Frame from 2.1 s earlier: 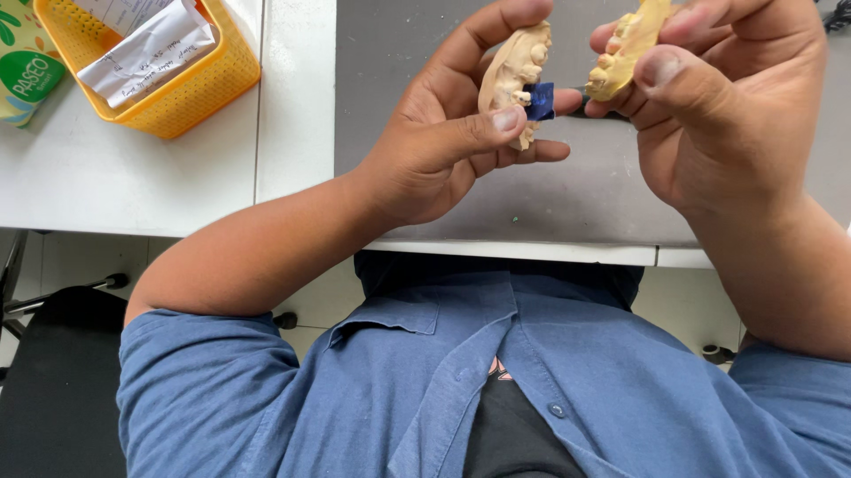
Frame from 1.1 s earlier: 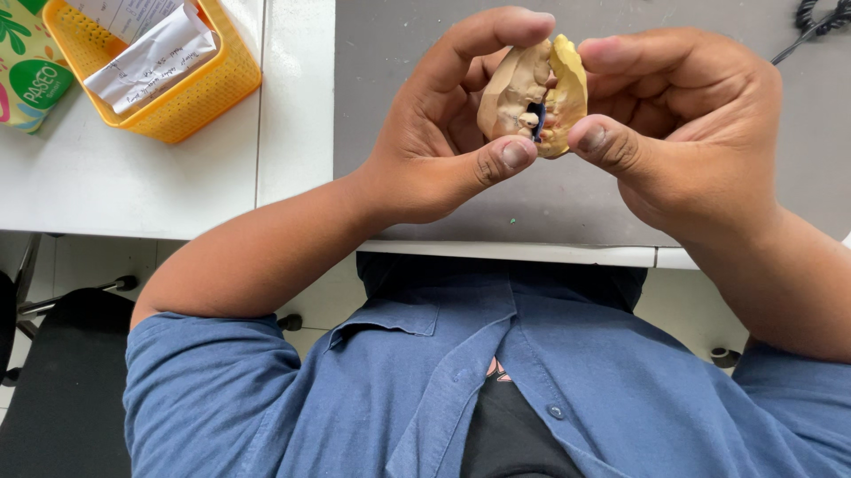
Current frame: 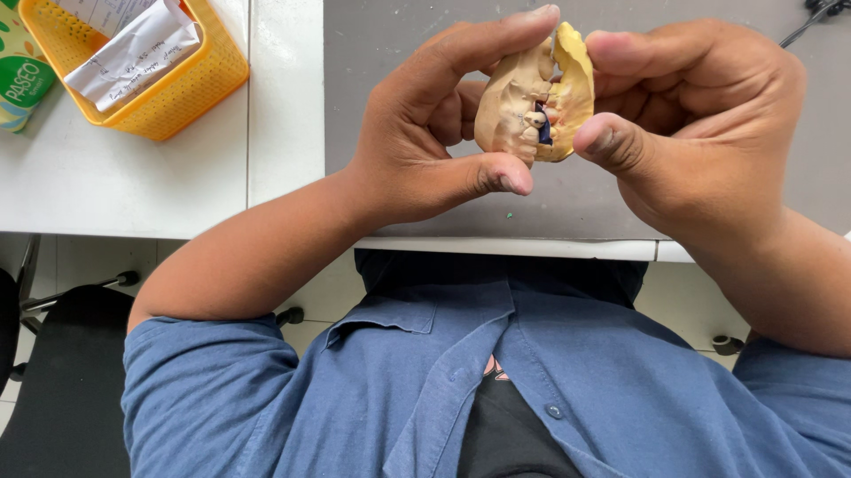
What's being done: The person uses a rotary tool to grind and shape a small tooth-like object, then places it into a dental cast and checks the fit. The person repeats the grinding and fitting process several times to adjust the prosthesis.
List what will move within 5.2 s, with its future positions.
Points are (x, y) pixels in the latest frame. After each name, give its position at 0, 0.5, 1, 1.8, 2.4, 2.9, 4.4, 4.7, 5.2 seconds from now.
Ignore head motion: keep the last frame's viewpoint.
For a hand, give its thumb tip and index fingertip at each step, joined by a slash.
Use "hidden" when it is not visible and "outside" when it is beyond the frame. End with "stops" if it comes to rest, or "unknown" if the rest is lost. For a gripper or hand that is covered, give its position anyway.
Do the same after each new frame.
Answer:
beige dental cast: (512, 102) (510, 119) (511, 119) (511, 124) (504, 149) (520, 124) (502, 136) (505, 143) (501, 146)
yellow dental cast: (570, 93) (571, 110) (572, 112) (579, 114) (571, 139) (570, 124) (528, 162) (522, 175) (522, 181)
blue articulating paper: (544, 125) (540, 145) (538, 150) (544, 150) (533, 176) (528, 156) (502, 155) (507, 162) (504, 166)
left hand: (523, 196)/(509, 47) (520, 219)/(521, 63) (518, 221)/(524, 61) (519, 227)/(531, 55) (528, 237)/(541, 87) (518, 227)/(532, 68) (507, 190)/(530, 92) (516, 200)/(527, 98) (530, 212)/(513, 91)
right hand: (596, 135)/(608, 58) (592, 151)/(607, 84) (597, 157)/(614, 91) (595, 159)/(617, 90) (584, 188)/(614, 120) (582, 176)/(614, 107) (544, 164)/(558, 143) (540, 171)/(541, 167) (526, 192)/(534, 175)

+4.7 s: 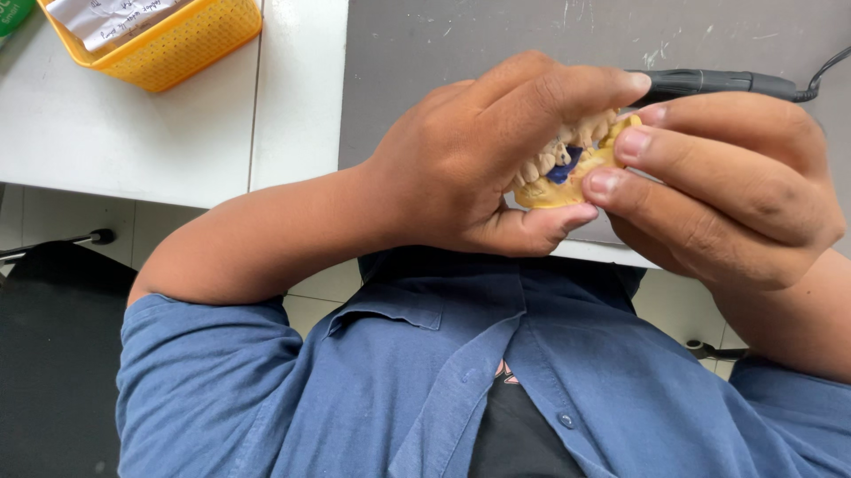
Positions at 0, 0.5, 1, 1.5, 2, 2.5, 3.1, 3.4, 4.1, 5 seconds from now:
beige dental cast: (565, 143) (561, 146) (561, 159) (563, 121) hidden hidden hidden hidden (568, 118) (549, 38)
yellow dental cast: (572, 179) (565, 182) (559, 187) (560, 206) (557, 203) (558, 196) (568, 190) (566, 193) (567, 193) (557, 66)
blue articulating paper: (564, 165) (556, 167) (550, 171) (546, 194) (549, 187) (547, 186) (554, 182) (558, 187) (555, 189) (542, 56)
left hand: (561, 206)/(608, 97) (579, 222)/(594, 86) (583, 200)/(602, 87) (583, 235)/(614, 113) (577, 233)/(609, 117) (575, 233)/(608, 117) (579, 230)/(614, 119) (583, 231)/(616, 116) (576, 232)/(618, 120) (565, 78)/(587, 14)
right hand: (590, 175)/(599, 174) (568, 195)/(586, 181) (560, 198)/(575, 188) (574, 190)/(573, 193) (565, 200)/(570, 188) (562, 204)/(562, 185) (576, 188)/(563, 188) (564, 204)/(574, 184) (584, 173)/(574, 183) (572, 94)/(575, 91)

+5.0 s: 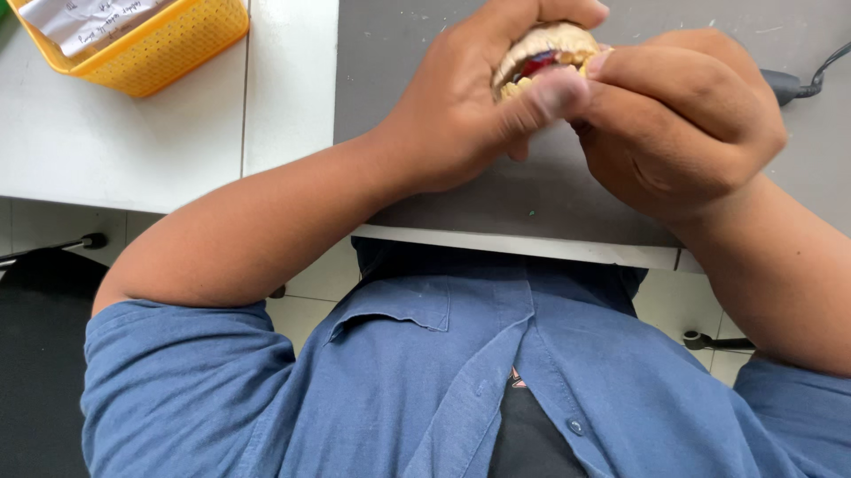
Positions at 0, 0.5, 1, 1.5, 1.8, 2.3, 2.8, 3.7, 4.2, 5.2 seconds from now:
beige dental cast: (543, 44) (506, 45) (540, 18) stops
yellow dental cast: (552, 73) (626, 133) (635, 121) (602, 78) (590, 90) (582, 104) (573, 108) (557, 92) stops
blue articulating paper: (536, 64) (493, 97) (516, 94) stops
small artificial tooth: hidden (607, 133) (602, 123) (588, 100) (580, 89) hidden hidden (584, 76) stops
left hand: (560, 86)/(581, 17) (520, 29)/(505, 41) (563, 156)/(572, 92) (556, 98)/(553, 73) (549, 89)/(547, 80) (549, 91)/(549, 81) (538, 84)/(541, 86) (576, 103)/(576, 68) (568, 86)/(572, 72) (569, 90)/(580, 67)
right hand: (567, 99)/(570, 97) (603, 150)/(605, 166) (592, 144)/(601, 155) (607, 92)/(616, 69) (587, 99)/(604, 86) (572, 112)/(579, 96) (571, 103)/(569, 103) (603, 73)/(594, 75) (604, 82)/(592, 88) (601, 81)/(588, 84)

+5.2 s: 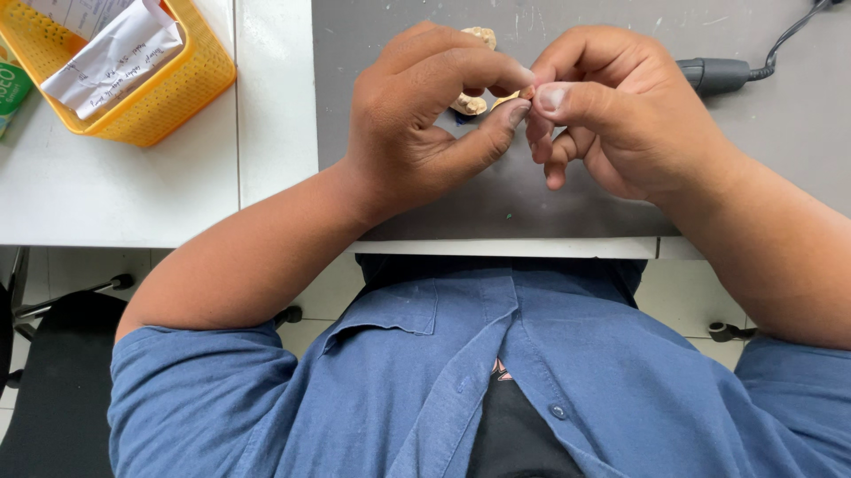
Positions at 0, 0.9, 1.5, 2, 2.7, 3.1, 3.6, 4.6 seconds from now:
small artificial tooth: (528, 92) (507, 63) (541, 95) (547, 104) (548, 116) (538, 127) (536, 136) (529, 139)
black rotary tool: (705, 76) (627, 88) (628, 132) (634, 133) (642, 129) (613, 100) (592, 123) (583, 125)
left hand: (518, 105)/(519, 84) (509, 78)/(504, 52) (533, 108)/(528, 88) (535, 123)/(535, 112) (546, 132)/(541, 122) (536, 129)/(524, 119) (537, 133)/(521, 130) (520, 137)/(514, 134)
right hand: (552, 94)/(542, 98) (618, 96)/(620, 70) (552, 119)/(577, 81) (562, 110)/(577, 96) (560, 120)/(581, 103) (547, 146)/(605, 115) (526, 174)/(607, 129) (523, 173)/(606, 135)

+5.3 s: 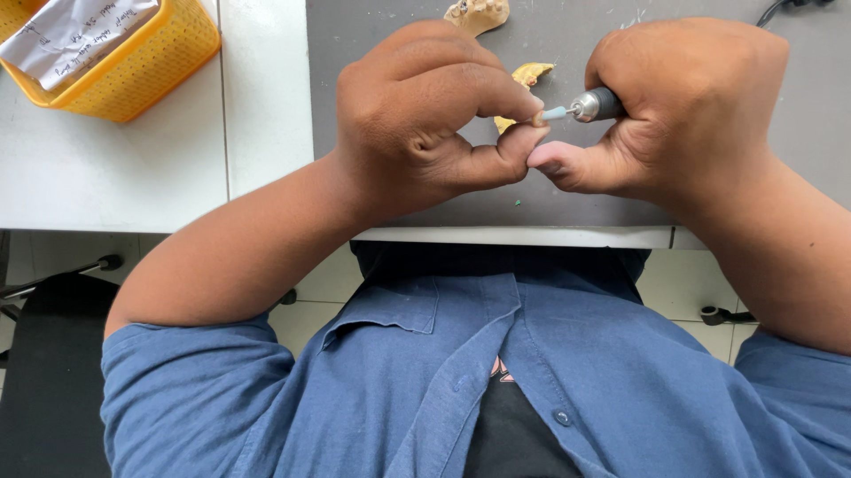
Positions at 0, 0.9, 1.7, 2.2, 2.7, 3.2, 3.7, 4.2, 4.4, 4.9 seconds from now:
small artificial tooth: (539, 118) (538, 119) (541, 126) (539, 124) (537, 126) (542, 134) stops
left hand: (526, 119)/(526, 107) (526, 117)/(525, 109) (533, 127)/(523, 116) (530, 130)/(520, 115) (528, 133)/(519, 118) (531, 134)/(528, 123) (533, 135)/(527, 122) (542, 139)/(526, 125) stops
right hand: (526, 157)/(625, 106) (532, 159)/(627, 104) (527, 165)/(620, 110) (529, 168)/(624, 110) (531, 171)/(632, 111) (532, 177)/(625, 106) (528, 177)/(622, 107) (526, 185)/(617, 113) (527, 181)/(619, 110) (523, 178)/(620, 112)

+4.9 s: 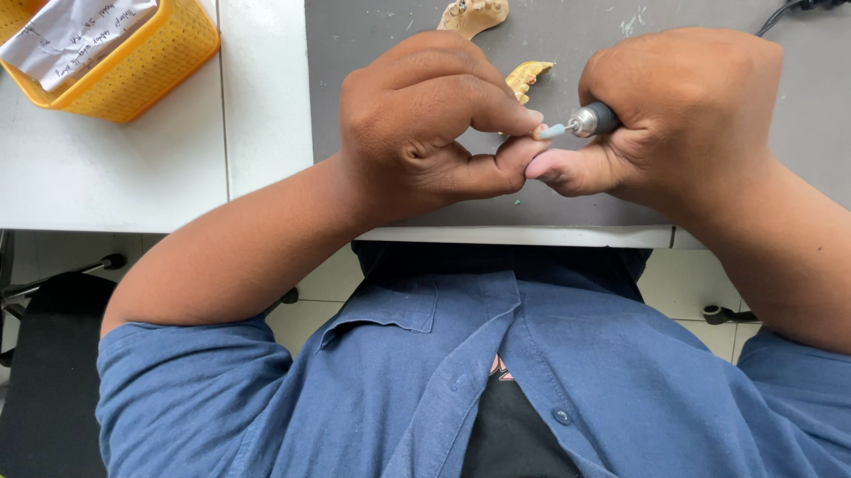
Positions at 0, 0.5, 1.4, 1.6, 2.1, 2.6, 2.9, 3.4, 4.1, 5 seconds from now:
small artificial tooth: (540, 131) (542, 127) (541, 124) (541, 124) (540, 125) (543, 125) (546, 133) (543, 135) (554, 133) (560, 125)
black rotary tool: (598, 118) (599, 113) (598, 112) (600, 115) (598, 115) (598, 117) (608, 117) (600, 123) (666, 137) (673, 168)
left hand: (542, 135)/(525, 119) (534, 135)/(526, 118) (538, 128)/(519, 119) (532, 131)/(520, 120) (532, 131)/(524, 119) (542, 132)/(526, 119) (543, 141)/(526, 127) (543, 142)/(523, 129) (545, 147)/(548, 122) (552, 142)/(550, 124)
right hand: (523, 176)/(620, 111) (524, 179)/(623, 112) (527, 175)/(617, 111) (524, 176)/(619, 110) (528, 177)/(621, 113) (528, 179)/(617, 115) (527, 188)/(620, 115) (526, 188)/(617, 120) (559, 176)/(619, 105) (582, 143)/(600, 107)

